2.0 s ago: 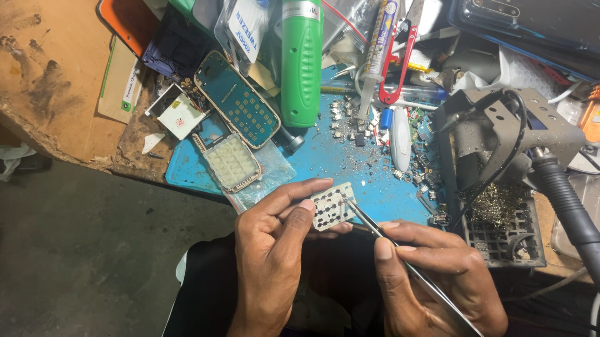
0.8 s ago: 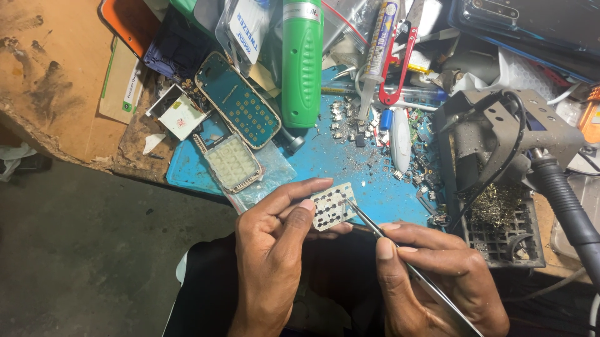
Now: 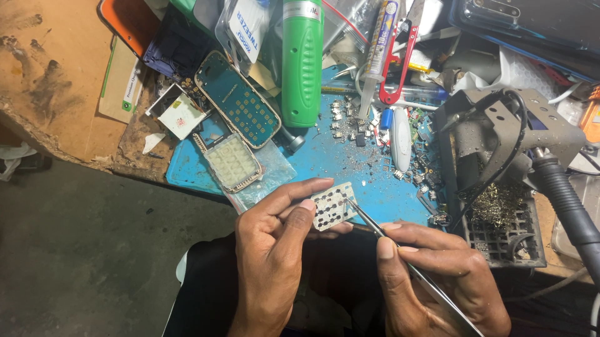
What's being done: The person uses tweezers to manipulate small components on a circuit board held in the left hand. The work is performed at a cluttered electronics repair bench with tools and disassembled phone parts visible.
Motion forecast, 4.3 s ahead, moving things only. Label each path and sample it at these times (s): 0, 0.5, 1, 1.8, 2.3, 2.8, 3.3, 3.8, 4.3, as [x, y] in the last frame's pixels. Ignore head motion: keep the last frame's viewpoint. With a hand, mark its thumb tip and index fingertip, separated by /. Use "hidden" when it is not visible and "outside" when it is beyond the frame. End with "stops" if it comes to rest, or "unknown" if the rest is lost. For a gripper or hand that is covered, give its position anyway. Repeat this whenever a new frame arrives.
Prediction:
metal tweezers: [414, 271] [414, 271] [416, 273] [419, 256] [418, 257] [415, 274] [412, 273] [405, 271] [397, 273]
left hand: [308, 203]/[331, 185] [308, 202]/[331, 185] [309, 202]/[330, 184] [300, 198]/[319, 180] stops
right hand: [386, 242]/[405, 249] [386, 243]/[404, 250] [389, 242]/[408, 250] [393, 228]/[408, 236] [393, 229]/[407, 241] [385, 245]/[406, 256] [381, 245]/[402, 254] [376, 247]/[397, 249] [363, 252]/[387, 255]

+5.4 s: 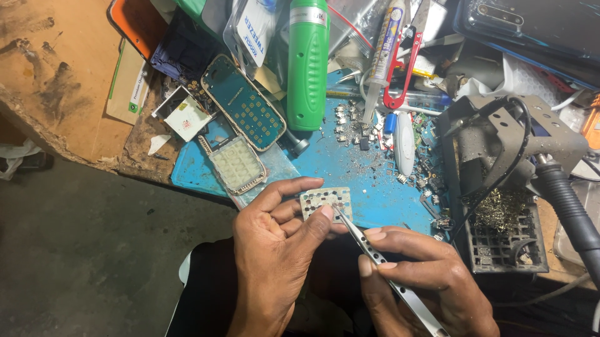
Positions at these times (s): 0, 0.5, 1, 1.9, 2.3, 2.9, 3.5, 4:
metal tweezers: [395, 280] [397, 279] [400, 279] [412, 274] [413, 274] [419, 271] [406, 276] [420, 269]
left hand: [330, 208]/[321, 181] [331, 208]/[322, 181] [331, 207]/[322, 180] [323, 202]/[322, 181] [308, 198]/[322, 182] [304, 195]/[323, 183] stops
right hand: [362, 262]/[387, 267] [369, 258]/[392, 265] [372, 258]/[395, 263] [380, 250]/[405, 251] [380, 249]/[403, 250] [389, 245]/[409, 253] [374, 252]/[399, 253] [390, 244]/[415, 247]

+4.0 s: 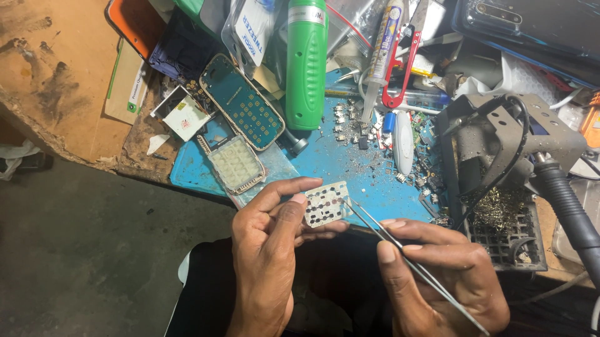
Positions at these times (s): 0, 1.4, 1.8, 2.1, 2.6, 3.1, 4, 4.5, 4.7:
small white keypad contact board: [326, 204] [315, 198] [325, 200] [334, 207] [342, 212] stops
metal tweezers: [418, 268] [416, 266] [408, 274] [405, 273] [403, 270] [403, 270] [414, 262] stops
left hand: [300, 195]/[321, 184] [285, 193]/[306, 181] [299, 194]/[317, 175] [307, 196]/[331, 188] [327, 202]/[338, 199] [326, 200]/[335, 202] [328, 202]/[338, 198] stops
right hand: [388, 243]/[413, 246] [388, 242]/[408, 245] [379, 254]/[405, 257] [377, 256]/[402, 257] [374, 254]/[399, 261] [373, 254]/[398, 261] [391, 242]/[410, 253] [397, 237]/[412, 252] [398, 238]/[415, 253]

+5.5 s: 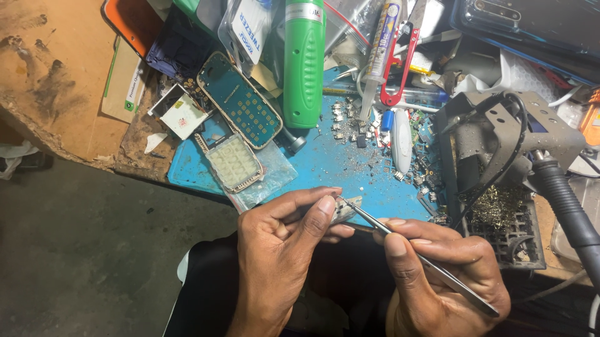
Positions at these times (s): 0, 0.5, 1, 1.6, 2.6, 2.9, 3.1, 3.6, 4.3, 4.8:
metal tweezers: [419, 257] [415, 255] [418, 255] [417, 253] [430, 262] [432, 263] [428, 261] [417, 259] [413, 268] [411, 270]
left hand: [329, 202]/[338, 193] [329, 202]/[338, 194] [329, 203]/[338, 195] [329, 202]/[339, 193] [323, 197]/[337, 190] [311, 186]/[337, 190] [310, 187]/[338, 190] [312, 187]/[341, 189] [308, 196]/[336, 182] [305, 194]/[334, 178]
right hand: [399, 237]/[418, 251] [396, 236]/[416, 250] [398, 237]/[416, 248] [400, 237]/[417, 248] [409, 239]/[428, 250] [412, 242]/[431, 252] [406, 239]/[424, 249] [397, 238]/[416, 247] [386, 241]/[406, 250] [384, 243]/[405, 248]

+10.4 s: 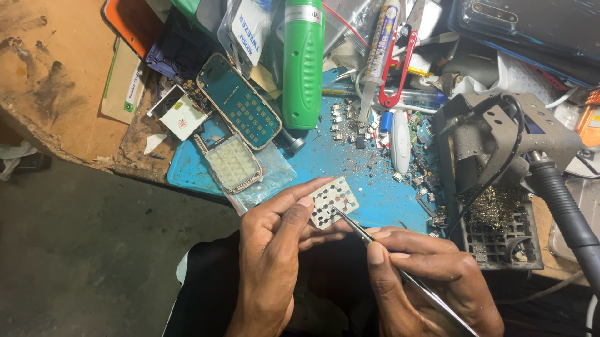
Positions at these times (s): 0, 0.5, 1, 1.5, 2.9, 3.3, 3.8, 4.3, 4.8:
small white keypad contact board: [333, 203] [332, 204] [331, 203] [330, 198] [315, 188] [316, 187] [318, 186] [323, 188] [334, 194]
metal tweezers: [406, 276] [404, 275] [420, 280] [421, 264] [416, 264] [410, 259] [407, 260] [419, 269] [410, 271]
left hand: [306, 197]/[332, 182] [306, 197]/[333, 182] [305, 196]/[332, 182] [305, 191]/[326, 173] [289, 186]/[305, 167] [294, 186]/[306, 168] [293, 187]/[307, 168] [300, 188]/[316, 166] [312, 193]/[329, 172]
right hand: [380, 247]/[399, 255] [376, 246]/[395, 253] [392, 250]/[416, 260] [395, 239]/[414, 246] [393, 241]/[410, 243] [386, 239]/[403, 240] [383, 241]/[401, 243] [391, 245]/[413, 255] [380, 244]/[403, 252]

